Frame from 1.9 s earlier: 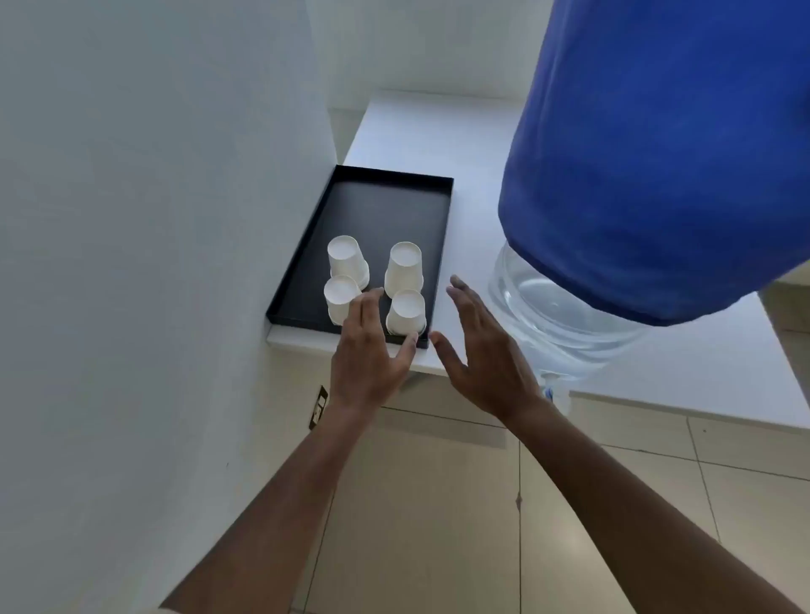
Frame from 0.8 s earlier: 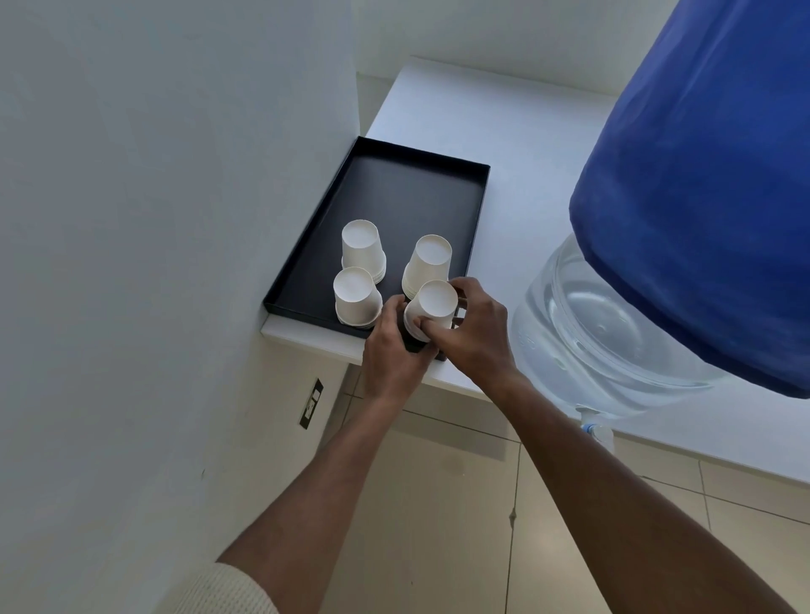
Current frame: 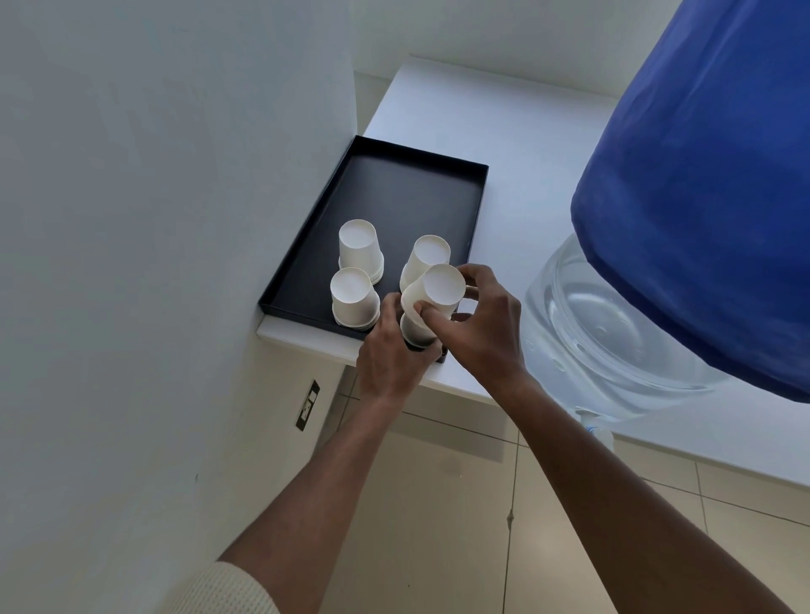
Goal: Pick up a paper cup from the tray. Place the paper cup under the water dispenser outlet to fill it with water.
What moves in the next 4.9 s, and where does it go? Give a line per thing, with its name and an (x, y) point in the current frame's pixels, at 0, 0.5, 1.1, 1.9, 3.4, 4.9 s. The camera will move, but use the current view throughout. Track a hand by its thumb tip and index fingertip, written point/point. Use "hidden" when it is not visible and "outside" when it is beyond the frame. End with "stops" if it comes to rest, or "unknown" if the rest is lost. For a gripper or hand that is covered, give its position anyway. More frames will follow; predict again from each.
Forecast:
white paper cup: (435, 292) (478, 332) (544, 465) (586, 532) (591, 456) (592, 457)
left hand: (441, 340)/(400, 298) (419, 334)/(425, 357) (550, 451)/(535, 426) (609, 574)/(576, 492) (591, 469)/(598, 440) (616, 431)/(613, 435)
right hand: (422, 305)/(455, 273) (468, 355)/(518, 305) (524, 505)/(567, 453) (555, 559)/(597, 503) (560, 461)/(587, 436) (554, 455)/(592, 436)

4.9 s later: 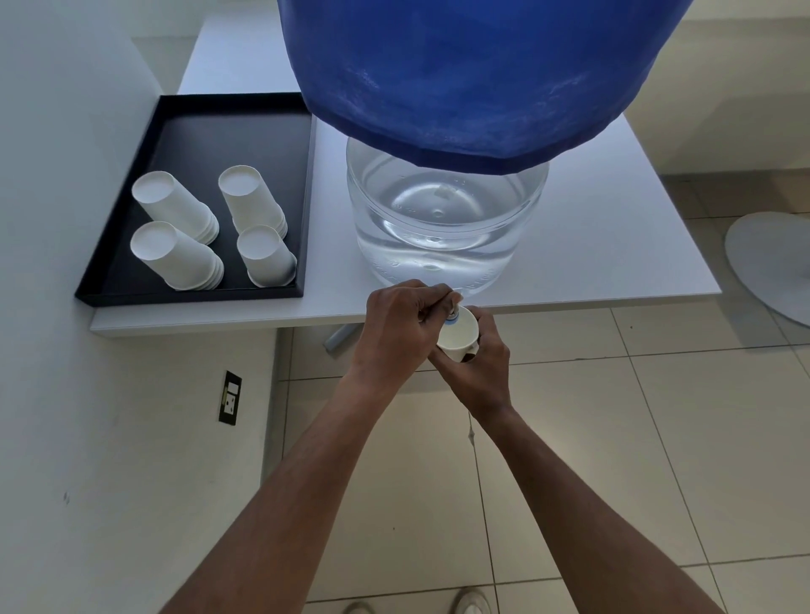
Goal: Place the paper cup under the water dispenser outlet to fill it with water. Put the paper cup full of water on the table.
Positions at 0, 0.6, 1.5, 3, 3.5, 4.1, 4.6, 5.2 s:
white paper cup: (457, 333) (459, 336) (457, 340) (461, 337) (466, 341) (529, 363) (636, 352) (668, 340)
left hand: (450, 294)/(452, 299) (450, 296)/(453, 295) (453, 281)/(440, 313) (455, 327)/(453, 337) (453, 317)/(448, 339) (470, 367)/(479, 396) (606, 334)/(596, 359) (626, 336)/(620, 342)
right hand: (423, 343)/(455, 314) (426, 343)/(458, 321) (427, 342)/(460, 320) (437, 345)/(458, 322) (438, 354)/(466, 324) (500, 369)/(536, 341) (593, 367)/(637, 319) (623, 347)/(675, 309)

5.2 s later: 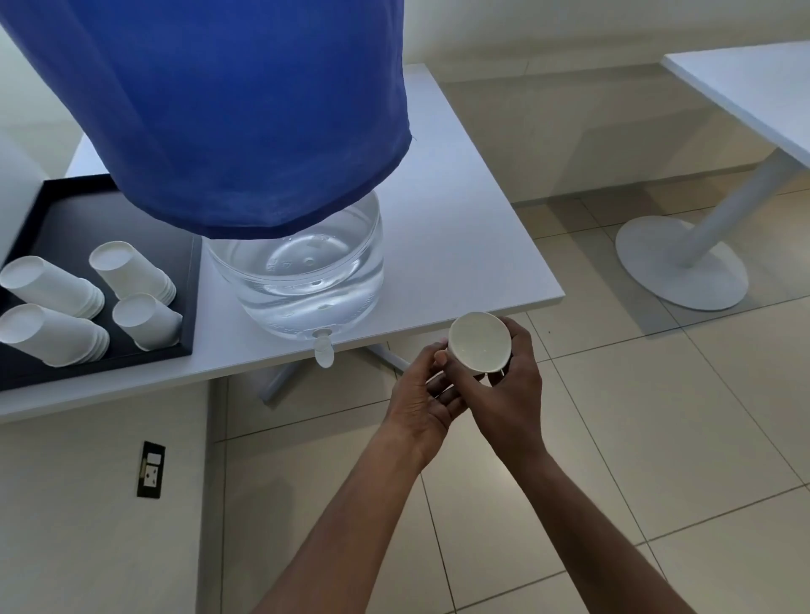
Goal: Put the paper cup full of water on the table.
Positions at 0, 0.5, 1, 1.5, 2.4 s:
white paper cup: (480, 346) (477, 301) (471, 273) (458, 272) (456, 272)
left hand: (456, 347)/(462, 352) (456, 306)/(464, 311) (446, 279)/(452, 287) (426, 276)/(442, 283) (419, 271)/(437, 283)
right hand: (443, 357)/(486, 319) (446, 306)/(478, 281) (444, 273)/(475, 257) (435, 273)/(464, 260) (448, 298)/(465, 273)

